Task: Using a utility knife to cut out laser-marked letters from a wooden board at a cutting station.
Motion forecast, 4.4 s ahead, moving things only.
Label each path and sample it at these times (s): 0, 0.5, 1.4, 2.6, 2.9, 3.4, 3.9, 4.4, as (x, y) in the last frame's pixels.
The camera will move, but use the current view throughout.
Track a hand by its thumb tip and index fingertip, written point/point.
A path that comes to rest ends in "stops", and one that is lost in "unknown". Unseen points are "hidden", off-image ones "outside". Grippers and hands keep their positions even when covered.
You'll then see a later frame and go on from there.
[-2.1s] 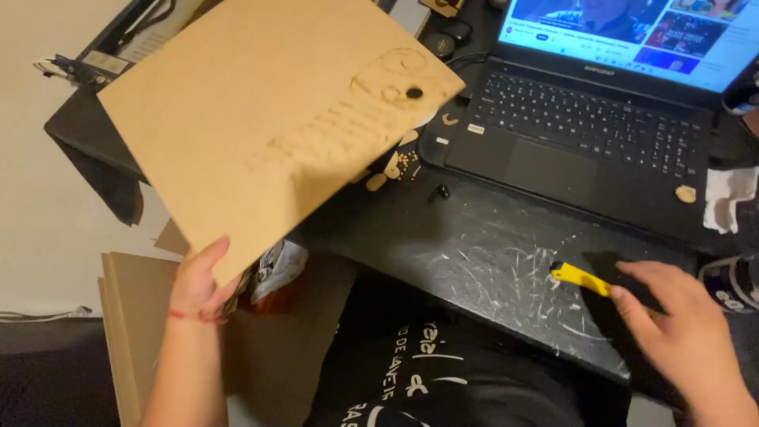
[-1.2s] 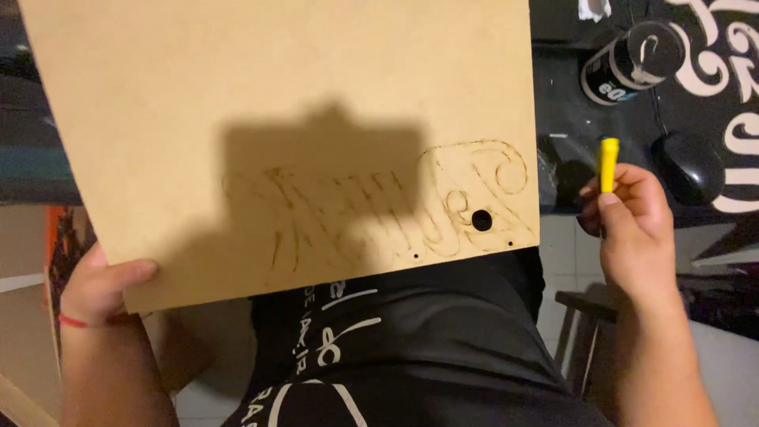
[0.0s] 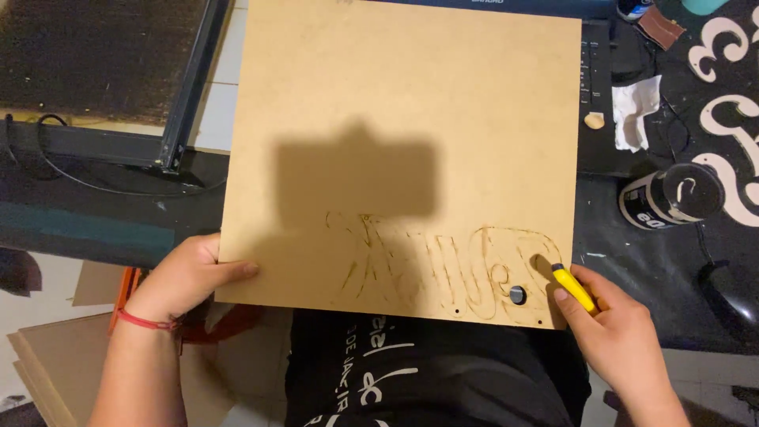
laser-marked wooden board: (401, 160) (407, 167) (390, 216) (391, 227) (394, 228) stops
yellow utility knife: (575, 289) (577, 293) (676, 329) (560, 286) (557, 288) (555, 294) (558, 298) (556, 301)
left hand: (254, 271)/(265, 261) (260, 270)/(235, 286) (270, 202)/(256, 176) (268, 197)/(246, 198) stops
right hand: (562, 295)/(567, 271) (564, 299)/(571, 272) (648, 310)/(673, 305) (534, 261)/(539, 254) (531, 267)/(538, 258) (530, 272)/(537, 265) (531, 277)/(538, 270) (530, 280)/(538, 274)

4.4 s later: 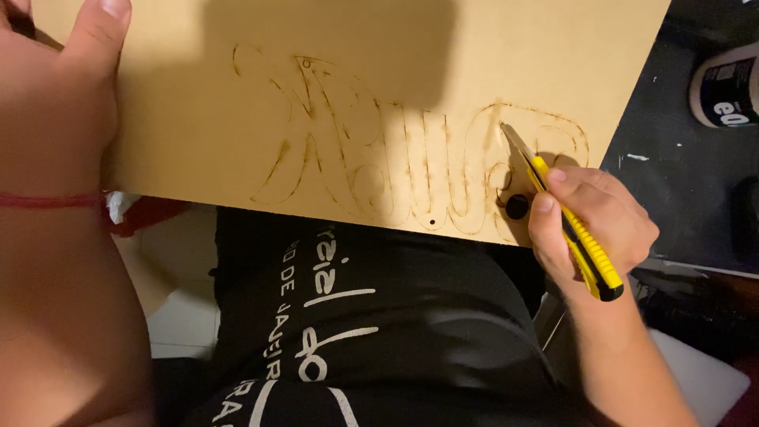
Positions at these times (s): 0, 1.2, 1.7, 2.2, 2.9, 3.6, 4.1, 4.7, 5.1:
laser-marked wooden board: (353, 101) (350, 101) (349, 104) (348, 103) (348, 100) (343, 106) (345, 104) (356, 92) (446, 44)
yellow utility knife: (572, 224) (569, 240) (574, 241) (571, 243) (577, 252) (611, 259) (652, 258) (581, 246) hidden
left hand: outside/(72, 8) outside/(80, 11) outside/(63, 80) unknown
right hand: (543, 193)/(554, 184) (541, 209)/(552, 204) (544, 216)/(552, 208) (542, 217)/(551, 214) (546, 229)/(555, 220) (585, 239)/(595, 221) (634, 246)/(656, 223) (580, 226)/(574, 213) (599, 197)/(607, 183)

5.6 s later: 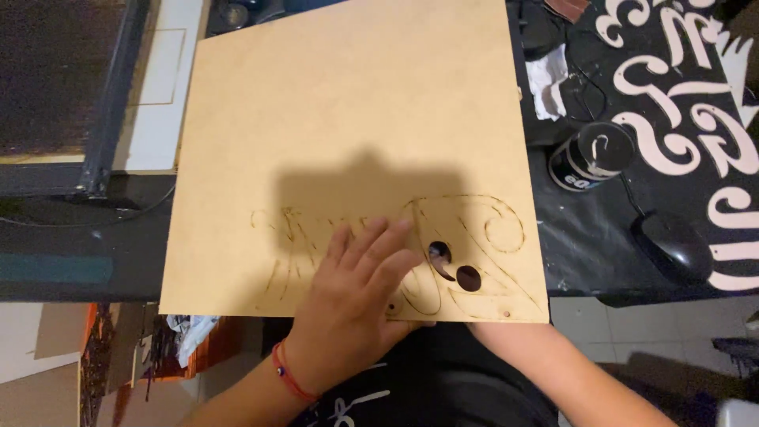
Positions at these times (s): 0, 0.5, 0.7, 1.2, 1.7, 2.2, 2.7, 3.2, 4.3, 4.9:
laser-marked wooden board: (353, 166) (350, 162) (346, 161) (330, 168) (326, 203) (319, 216) (322, 219) stops
yellow utility knife: hidden hidden hidden (513, 241) (538, 261) (564, 259) (605, 276) (504, 244) (481, 248) (480, 257)
left hand: (434, 321)/(418, 260) (434, 319)/(418, 263) (431, 315)/(415, 270) (429, 308)/(407, 254) (428, 317)/(430, 257) (421, 299)/(428, 262) (422, 291)/(425, 261) (420, 287)/(425, 260) (417, 296)/(424, 259) (412, 280)/(407, 264)
right hand: (503, 214)/(514, 201) (558, 182)/(525, 143) (513, 143)/(516, 138) (549, 220)/(524, 202) (568, 268)/(531, 250) (616, 265)/(581, 244) (588, 274)/(606, 261) (479, 221)/(481, 220) (461, 225)/(464, 223) (461, 238)/(465, 235)

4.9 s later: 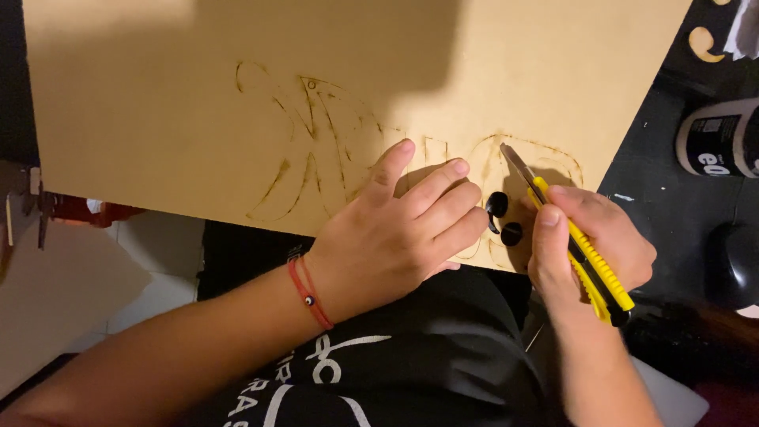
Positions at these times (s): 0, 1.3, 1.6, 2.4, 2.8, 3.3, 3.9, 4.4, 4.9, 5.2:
laser-marked wooden board: (338, 107) (340, 112) (339, 113) (346, 116) (351, 116) (359, 122) (361, 121) (368, 126) stops
yellow utility knife: (578, 244) (580, 270) (579, 273) (581, 285) (587, 301) (587, 307) (601, 321) (605, 337) (618, 337) (640, 318)
left hand: (459, 240)/(467, 221) (447, 252)/(466, 214) (449, 249)/(467, 214) (449, 253)/(472, 211) (466, 245)/(464, 218) (468, 242)/(462, 219) (465, 242)/(463, 219) (469, 243)/(462, 217) (471, 255)/(462, 217) (463, 271)/(462, 221)
right hand: (555, 205)/(554, 198) (550, 238)/(556, 232) (550, 245)/(555, 238) (545, 264)/(557, 254) (550, 281)/(563, 270) (553, 285)/(564, 278) (564, 299)/(577, 294) (569, 316)/(582, 310) (583, 320)/(590, 306) (591, 313)/(591, 290)

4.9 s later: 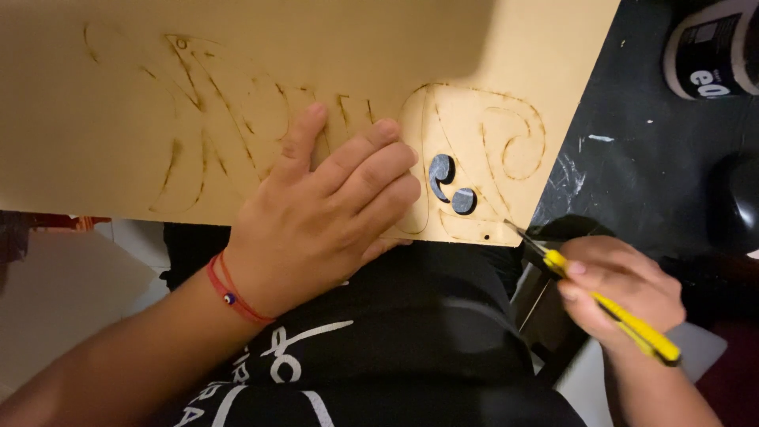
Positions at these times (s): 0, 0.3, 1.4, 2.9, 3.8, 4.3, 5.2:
laser-marked wooden board: (275, 93) (273, 95) (269, 105) (273, 110) (275, 105) (283, 107) (281, 111)
yellow utility knife: (602, 301) (622, 281) (592, 260) (593, 259) (621, 260) (679, 256) (599, 294)
left hand: (419, 228)/(407, 185) (418, 246)/(406, 189) (401, 225)/(393, 208) (408, 232)/(399, 202) (404, 233)/(395, 207) stops
right hand: (565, 285)/(573, 268) (567, 279)/(569, 252) (534, 256)/(532, 239) (534, 260)/(537, 240) (569, 260)/(572, 243) (639, 260)/(631, 227) (564, 272)/(552, 250)

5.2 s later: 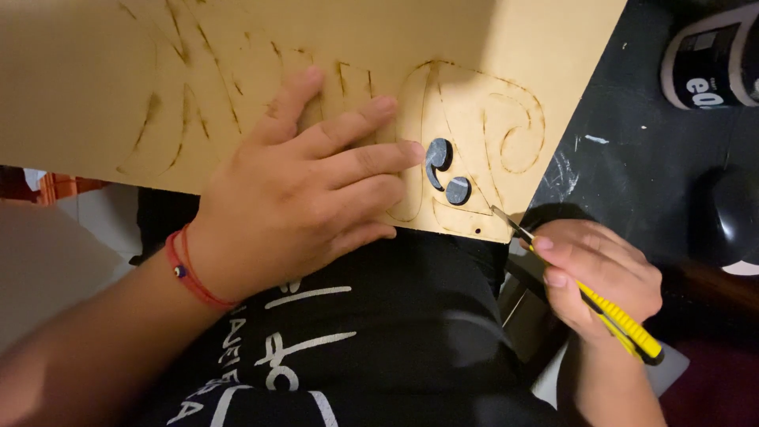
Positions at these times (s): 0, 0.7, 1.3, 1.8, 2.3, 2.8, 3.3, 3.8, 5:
laser-marked wooden board: (275, 77) (266, 48) (243, 35) (247, 33) (249, 38) (246, 40) (244, 45) stops
yellow utility knife: (587, 293) (622, 273) (560, 222) (556, 222) (555, 223) (545, 227) (542, 235) (533, 242) (538, 260)
left hand: (397, 218)/(385, 192) (399, 218)/(386, 192) (389, 219)/(385, 189) (387, 211)/(386, 187) (386, 215)/(383, 186) (386, 219)/(382, 189) (385, 221)/(381, 189) (383, 223)/(381, 189) (386, 215)/(379, 189)
right hand: (554, 269)/(542, 248) (600, 236)/(596, 212) (532, 162)/(543, 151) (533, 161)/(538, 153) (531, 169)/(537, 157) (523, 174)/(529, 163) (521, 181)/(524, 177) (513, 196)/(517, 188) (518, 217)/(520, 212)

